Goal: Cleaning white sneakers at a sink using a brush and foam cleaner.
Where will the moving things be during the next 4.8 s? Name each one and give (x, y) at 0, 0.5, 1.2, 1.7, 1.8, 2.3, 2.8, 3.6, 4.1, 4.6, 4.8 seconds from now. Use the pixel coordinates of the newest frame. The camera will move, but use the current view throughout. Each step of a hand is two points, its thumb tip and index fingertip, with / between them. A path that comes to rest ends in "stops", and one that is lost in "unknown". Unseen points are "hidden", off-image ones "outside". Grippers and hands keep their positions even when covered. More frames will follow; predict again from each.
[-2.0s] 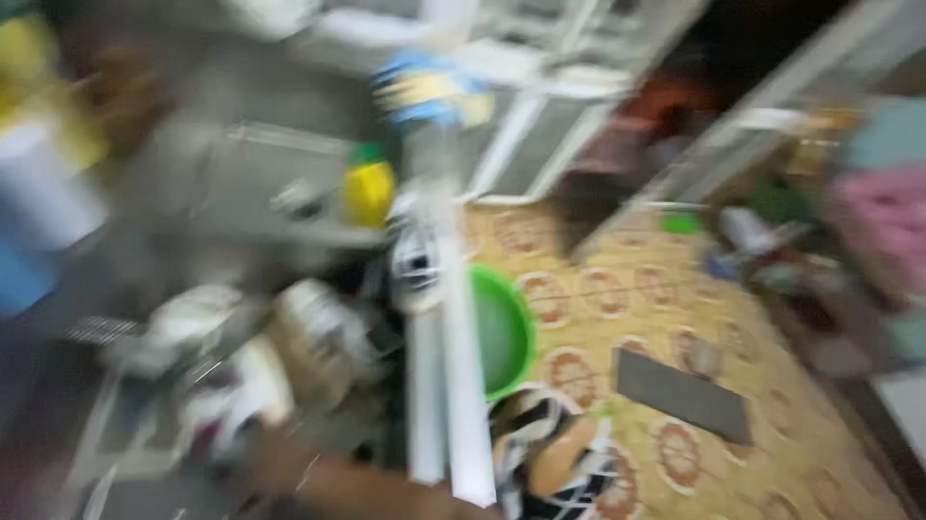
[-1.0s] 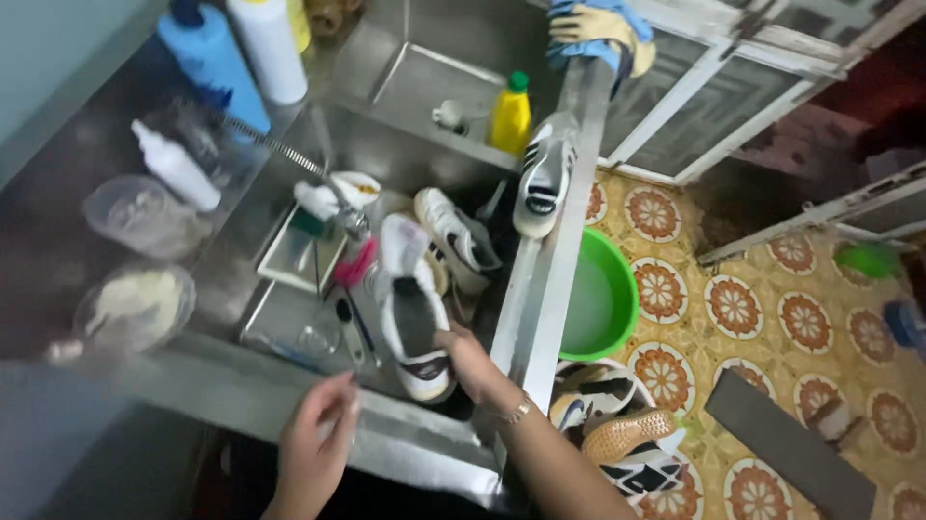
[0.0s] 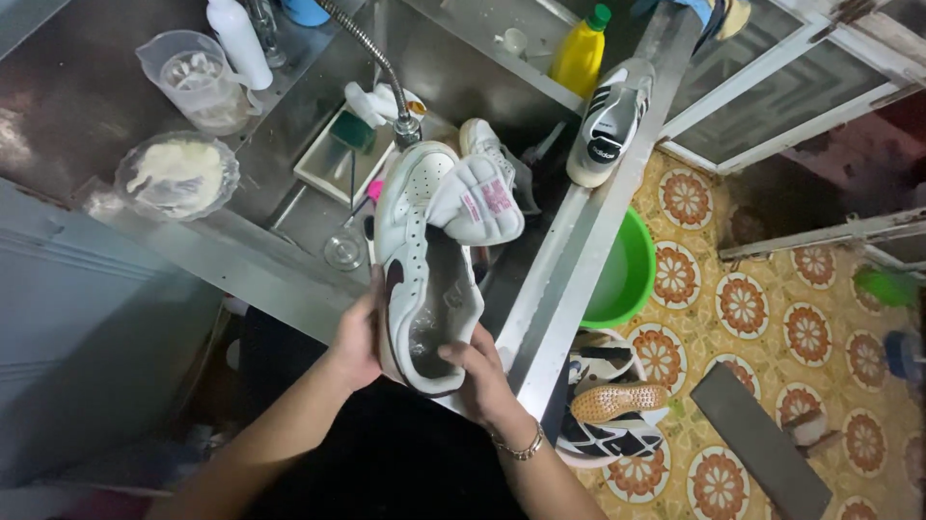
white sneaker with maroon swoosh: (431, 264) (392, 158) (348, 195) (347, 255) (342, 250) (319, 225) (312, 201) (257, 223) (345, 161) (394, 183) (409, 185)
clear plastic measuring jug with laces: (198, 84) (198, 84) (198, 84) (222, 66) (225, 69) (335, 91) (417, 220) (467, 277) (507, 309) stops
left hand: (374, 272)/(418, 272) (389, 207)/(346, 150) (299, 219)/(338, 204) (294, 274)/(337, 260) (288, 269)/(330, 255) (274, 255)/(314, 233) (264, 227)/(311, 207) (254, 236)/(321, 230) (357, 232)/(276, 180) (385, 246)/(322, 192) (386, 247)/(362, 208)
right hand: (449, 353)/(434, 318) (464, 300)/(455, 278) (463, 167)/(454, 160) (274, 114)/(276, 90) (270, 113)/(273, 91) (397, 156)/(413, 154) (480, 279)/(498, 269) (501, 327)/(522, 326) (531, 353)/(550, 357) stops

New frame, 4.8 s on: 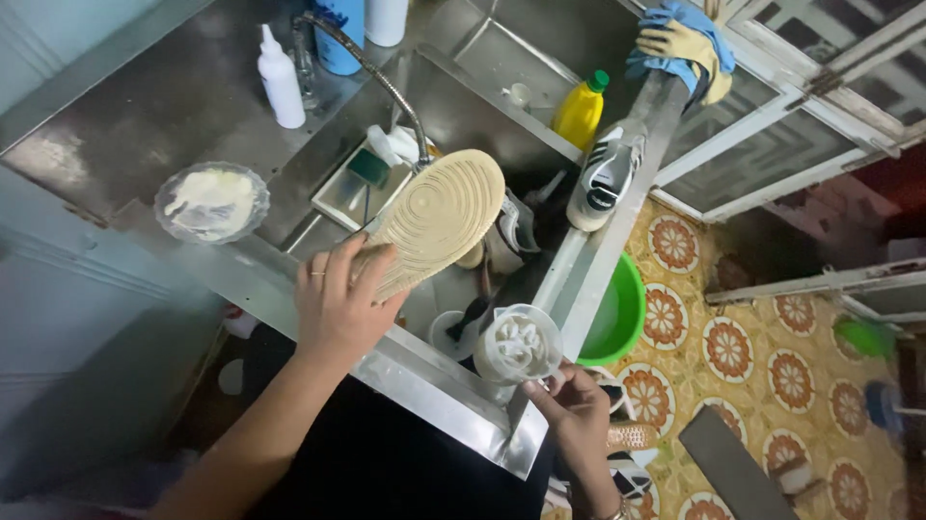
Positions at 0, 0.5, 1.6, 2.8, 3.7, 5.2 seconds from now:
white sneaker with maroon swoosh: (430, 227) (381, 259) (402, 251) (403, 247) (377, 247) (330, 297)
clear plastic measuring jug with laces: (518, 345) (543, 345) (513, 343) (440, 300) (466, 267) (246, 130)
left hand: (404, 282)/(387, 246) (367, 280)/(358, 257) (370, 265)/(379, 254) (350, 257)/(381, 249) (317, 264)/(349, 248) (303, 356)/(329, 341)
right hand: (529, 388)/(551, 396) (545, 387)/(566, 395) (533, 387)/(553, 388) (465, 338)/(484, 294) (488, 303)/(513, 306) (423, 276)/(398, 256)

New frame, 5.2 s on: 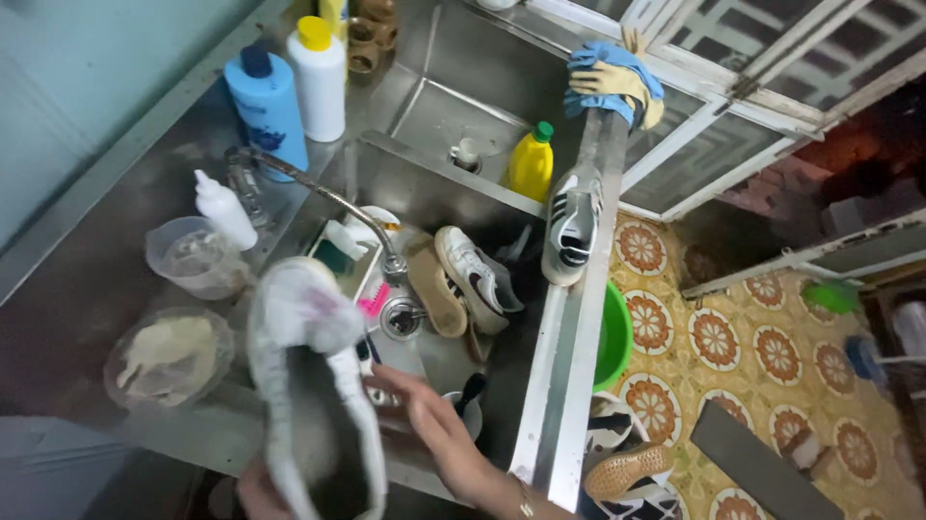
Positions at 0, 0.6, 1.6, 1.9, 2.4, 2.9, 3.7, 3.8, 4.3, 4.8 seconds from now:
white sneaker with maroon swoosh: (315, 397) (468, 284) (387, 127) (380, 143) stops
white sneaker with maroon swoosh: (476, 279) (476, 279) (476, 279) (476, 279) (474, 279) (473, 324) (318, 352) (302, 345) (302, 352) (317, 353)
black handled brush: (469, 391) (469, 391) (469, 391) (469, 391) (469, 391) (469, 391) (469, 391) (469, 391) (481, 396) (422, 369)
left hand: (296, 489)/(322, 460) (364, 402)/(354, 379) (316, 420)/(312, 419) (311, 402)/(304, 424) (310, 404)/(305, 417) (315, 407)/(302, 420) (358, 473)/(282, 452) (347, 461)/(269, 441) (344, 447)/(264, 429) (352, 447)/(277, 423)
right hand: (415, 400)/(383, 376) (499, 331)/(489, 298) (412, 114)/(404, 121) (455, 213)/(460, 210) (482, 304)/(500, 290) (520, 340)/(494, 337) (444, 410)/(453, 400) (458, 394)/(467, 375) (508, 375)/(506, 367) (428, 359)/(421, 355)

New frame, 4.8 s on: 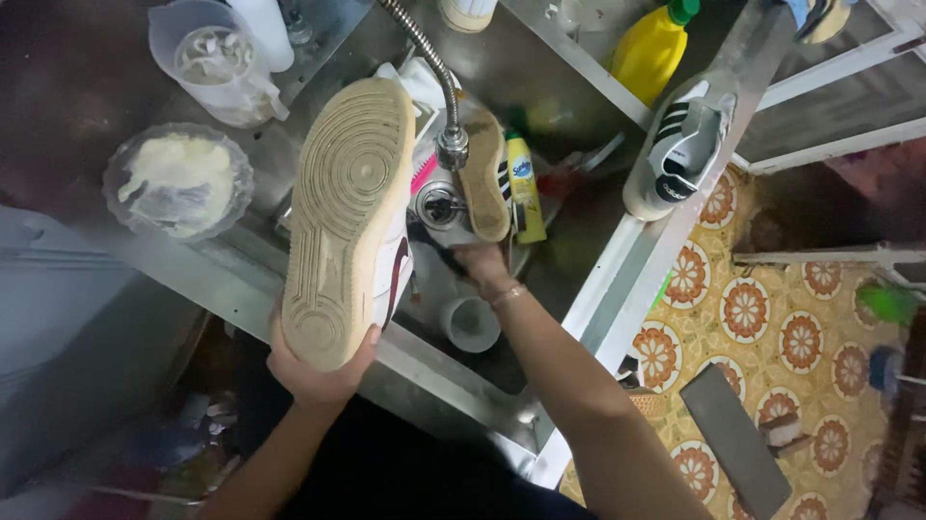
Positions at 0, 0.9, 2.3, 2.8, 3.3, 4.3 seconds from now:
white sneaker with maroon swoosh: (350, 221) (367, 214) (564, 461) (582, 428) (570, 415) (570, 418)
black handled brush: (451, 257) (449, 233) stops
pink scrub brush: (422, 175) (477, 181) (672, 349) (584, 386) (609, 352) (572, 386)
left hand: (374, 331)/(297, 288) (387, 335)/(319, 286) (455, 449)/(462, 369) (490, 448)/(488, 371) stops
right hand: (460, 249)/(453, 243) (462, 175)/(484, 158) (627, 361)/(683, 320) (560, 391)/(579, 357) (572, 366)/(582, 346) (563, 388)/(571, 361)

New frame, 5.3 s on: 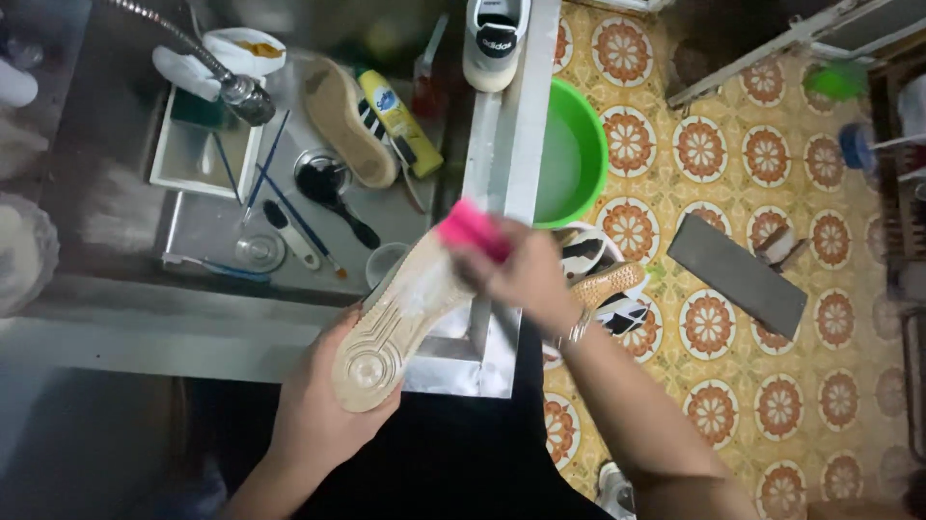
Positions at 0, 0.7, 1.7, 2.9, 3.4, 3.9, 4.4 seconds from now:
white sneaker with maroon swoosh: (407, 313) (406, 310) (406, 307) (404, 309) (401, 314) (402, 311) (415, 296)
pink scrub brush: (475, 233) (489, 240) (452, 313) (462, 299) (485, 241) (495, 231) (420, 327)
right hand: (452, 261)/(461, 233) (466, 269)/(478, 249) (456, 318)/(465, 284) (458, 304)/(468, 281) (469, 261)/(484, 245) (471, 248)/(485, 234) (430, 334)/(434, 294)

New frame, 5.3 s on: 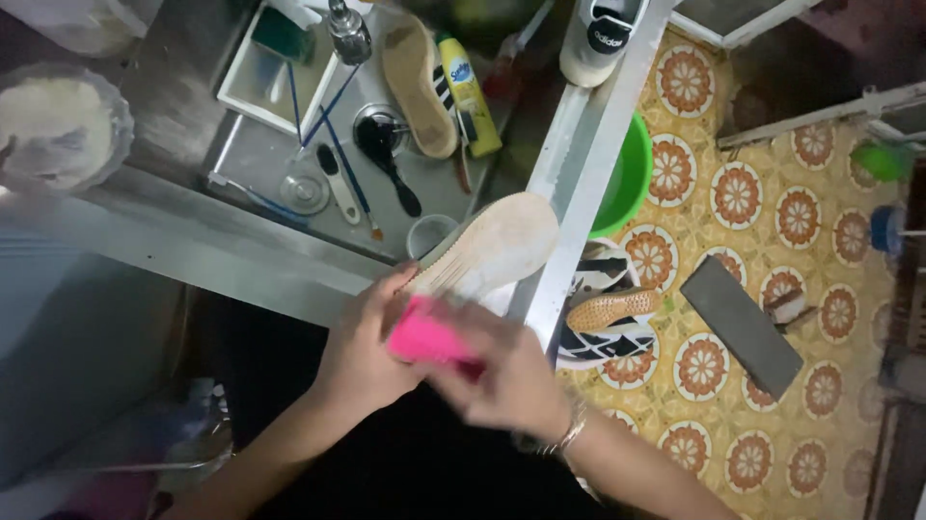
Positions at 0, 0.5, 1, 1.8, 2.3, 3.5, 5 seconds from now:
pink scrub brush: (431, 337) (443, 315) (479, 263) (440, 314) (433, 341) (463, 339) (463, 335)
right hand: (452, 348)/(448, 301) (435, 345)/(441, 296) (451, 308)/(463, 275) (435, 330)/(452, 306) (430, 347)/(446, 300) (462, 348)/(480, 327) (457, 355)/(462, 307)

